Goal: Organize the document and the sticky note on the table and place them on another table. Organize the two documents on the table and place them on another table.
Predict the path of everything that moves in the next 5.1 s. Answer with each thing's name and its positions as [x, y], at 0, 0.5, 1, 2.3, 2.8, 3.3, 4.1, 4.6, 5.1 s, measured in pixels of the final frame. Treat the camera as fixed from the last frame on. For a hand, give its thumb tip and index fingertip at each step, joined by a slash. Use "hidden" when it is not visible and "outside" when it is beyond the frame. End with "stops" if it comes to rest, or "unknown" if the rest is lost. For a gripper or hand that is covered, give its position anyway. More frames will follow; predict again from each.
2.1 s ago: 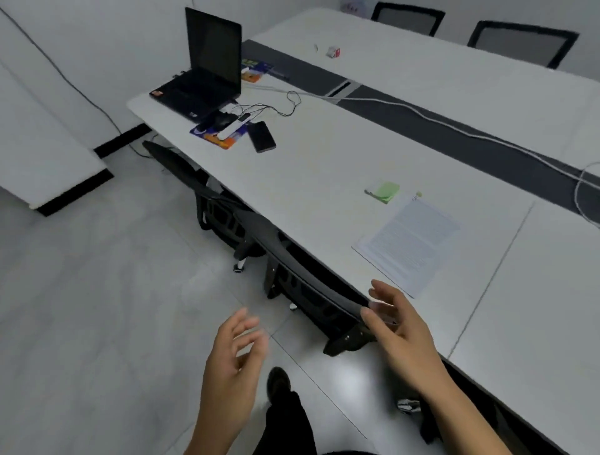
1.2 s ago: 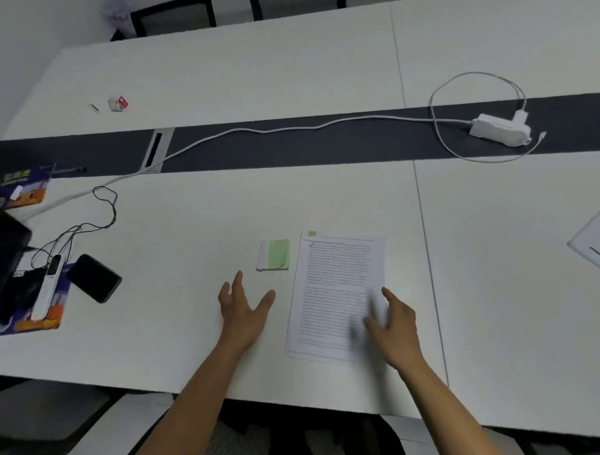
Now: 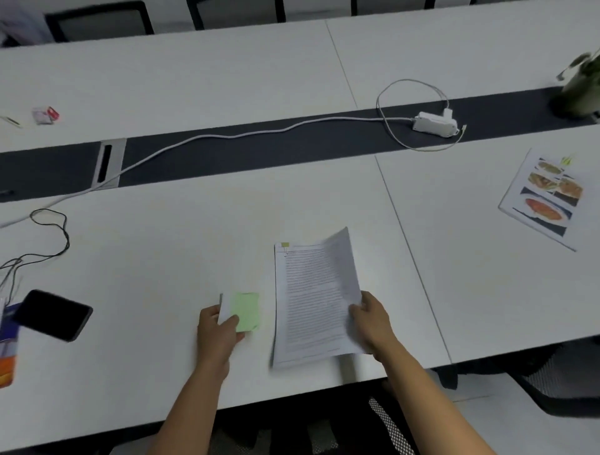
green sticky note pad: [240, 311] [348, 308] outside outside outside outside outside outside outside
printed text document with yellow clip: [317, 300] [557, 397] outside outside outside outside outside outside outside
left hand: [236, 319]/[227, 307] [343, 316]/[336, 292] outside outside outside outside outside outside outside
right hand: [358, 309]/[350, 299] outside outside outside outside outside outside outside outside

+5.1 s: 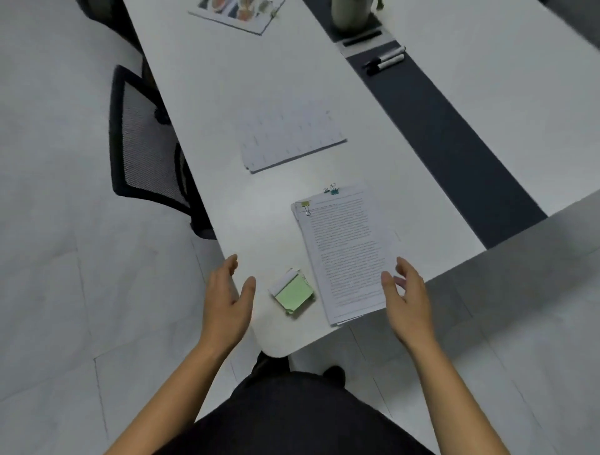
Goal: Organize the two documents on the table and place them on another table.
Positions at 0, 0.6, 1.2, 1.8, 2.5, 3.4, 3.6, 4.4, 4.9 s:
food photo document with yellow clip: [239, 11] [239, 11] [239, 11] [239, 11] [239, 11] [224, 16] [204, 12] outside outside
handwritten word list document: [289, 134] [289, 134] [289, 134] [289, 134] [289, 134] [289, 134] [289, 134] [292, 147] [266, 127]
left hand: [251, 277]/[234, 254] [2, 384]/outside outside outside outside [217, 2]/outside [194, 1]/[191, 0] outside outside
right hand: [388, 272]/[398, 256] [230, 298]/[236, 262] outside outside outside outside outside [260, 127]/[265, 160] [227, 99]/[233, 121]

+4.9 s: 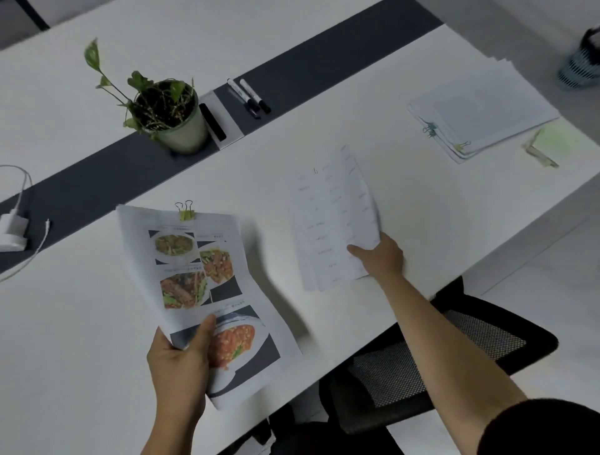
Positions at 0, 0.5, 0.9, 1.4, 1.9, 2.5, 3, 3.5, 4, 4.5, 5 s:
food photo document with yellow clip: [206, 300] [177, 395] [417, 415] outside outside outside outside [552, 35] [493, 96] [486, 106] [511, 119]
handwritten word list document: [334, 223] [406, 360] outside outside outside outside outside outside [473, 7] [466, 14] [492, 61]
left hand: [212, 315]/[199, 304] [176, 425]/[154, 407] outside/[395, 435] outside outside outside outside [562, 34]/[541, 53] [537, 106]/[520, 119] [525, 116]/[519, 134] [538, 119]/[527, 115]
right hand: [346, 248]/[364, 243] [404, 429]/[433, 406] outside outside outside outside outside outside outside outside [530, 29]/[502, 37]

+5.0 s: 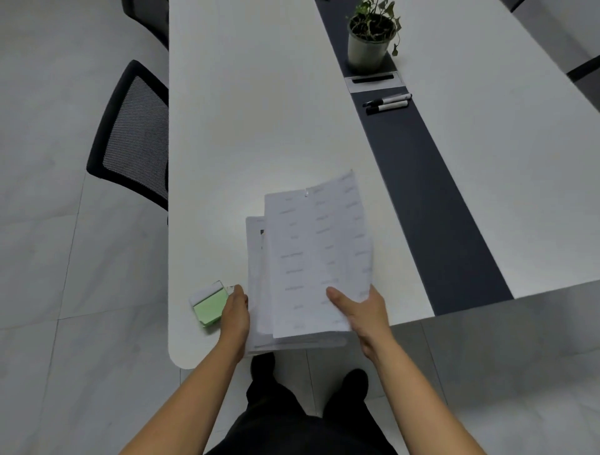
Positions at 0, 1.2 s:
handwritten word list document: [317, 258] [293, 271]
left hand: [241, 287]/[256, 298] [278, 339]/[269, 303]
right hand: [327, 292]/[339, 279] [333, 336]/[332, 314]

